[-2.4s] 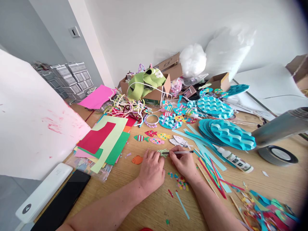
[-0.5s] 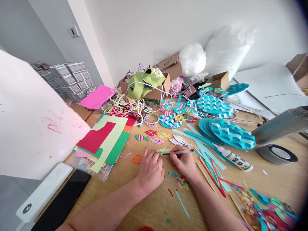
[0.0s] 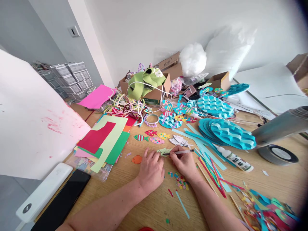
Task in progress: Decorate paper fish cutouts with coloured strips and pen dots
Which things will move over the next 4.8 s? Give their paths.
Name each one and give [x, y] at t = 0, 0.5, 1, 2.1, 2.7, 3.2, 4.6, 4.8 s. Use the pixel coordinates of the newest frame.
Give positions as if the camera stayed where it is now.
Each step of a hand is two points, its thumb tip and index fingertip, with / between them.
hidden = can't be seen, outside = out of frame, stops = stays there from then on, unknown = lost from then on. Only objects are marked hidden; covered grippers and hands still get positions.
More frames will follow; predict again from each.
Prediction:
grey pen: [180, 153] [179, 153] [179, 153] [180, 152] [180, 153] [180, 152] [219, 153] [289, 165]
light green paper fish: [164, 151] [164, 151] [164, 151] [164, 152] [164, 151] [164, 151] [169, 160] [169, 160]
left hand: [161, 167]/[165, 162] [161, 166]/[165, 162] [161, 167]/[164, 162] [161, 167]/[165, 162] [161, 167]/[165, 162] [161, 166]/[165, 162] [159, 157]/[158, 152] [158, 156]/[158, 151]
right hand: [170, 153]/[171, 155] [170, 153]/[170, 155] [170, 153]/[171, 155] [170, 153]/[171, 156] [169, 153]/[170, 155] [169, 153]/[171, 156] [224, 143]/[212, 142] [279, 145]/[253, 142]

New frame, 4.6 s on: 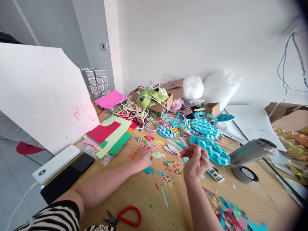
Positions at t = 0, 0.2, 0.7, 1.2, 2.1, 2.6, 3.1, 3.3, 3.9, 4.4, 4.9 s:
grey pen: [195, 154] [227, 160] [299, 179] [206, 150] [182, 153] [192, 154] [193, 153] [198, 152] [187, 160] [96, 177] [95, 169]
light green paper fish: [158, 155] [158, 155] [158, 155] [158, 155] [155, 150] [147, 146] [144, 147] stops
left hand: [152, 157]/[152, 153] [152, 156]/[153, 153] [152, 157]/[154, 154] [158, 157]/[156, 153] [151, 151]/[149, 147] [141, 144]/[143, 140] [137, 141]/[139, 138] [135, 142]/[139, 140] [140, 122]/[139, 115] [128, 121]/[126, 116] [136, 123]/[137, 117]
right hand: [199, 147]/[192, 147] [223, 148]/[213, 147] [299, 172]/[285, 168] [195, 143]/[191, 144] [174, 151]/[173, 149] [183, 147]/[184, 147] [182, 148]/[183, 146] [185, 146]/[186, 145] [169, 157]/[171, 150] [89, 199]/[92, 194] [87, 195]/[91, 190]

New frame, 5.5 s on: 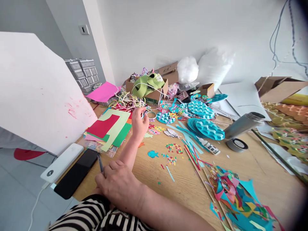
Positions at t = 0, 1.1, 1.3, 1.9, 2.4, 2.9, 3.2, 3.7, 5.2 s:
grey pen: [101, 164] [208, 204] [188, 196] [201, 199] [168, 201] [173, 192] [170, 192] [178, 180] [193, 187]
right hand: [98, 186]/[103, 181] [194, 199]/[194, 195] [182, 194]/[181, 192] [189, 196]/[187, 191] [169, 200]/[158, 195] [170, 190]/[164, 184] [165, 191]/[160, 186] [173, 181]/[168, 174] [189, 185]/[181, 175]

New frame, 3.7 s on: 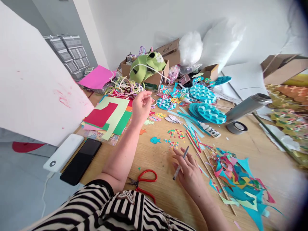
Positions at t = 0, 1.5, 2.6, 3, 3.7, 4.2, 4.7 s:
grey pen: [181, 163] [195, 168] [188, 149] [216, 163] [198, 157] [197, 159] [208, 160]
left hand: [151, 98]/[151, 94] [151, 99]/[152, 96] [153, 99]/[153, 97] [153, 100]/[154, 97] [150, 147]/[158, 143] [150, 147]/[160, 144] [151, 143]/[155, 140]
right hand: [176, 164]/[171, 158] [191, 167]/[184, 158] [187, 149]/[179, 143] [206, 160]/[202, 157] [190, 155]/[188, 152] [190, 155]/[187, 152] [197, 155]/[195, 153]

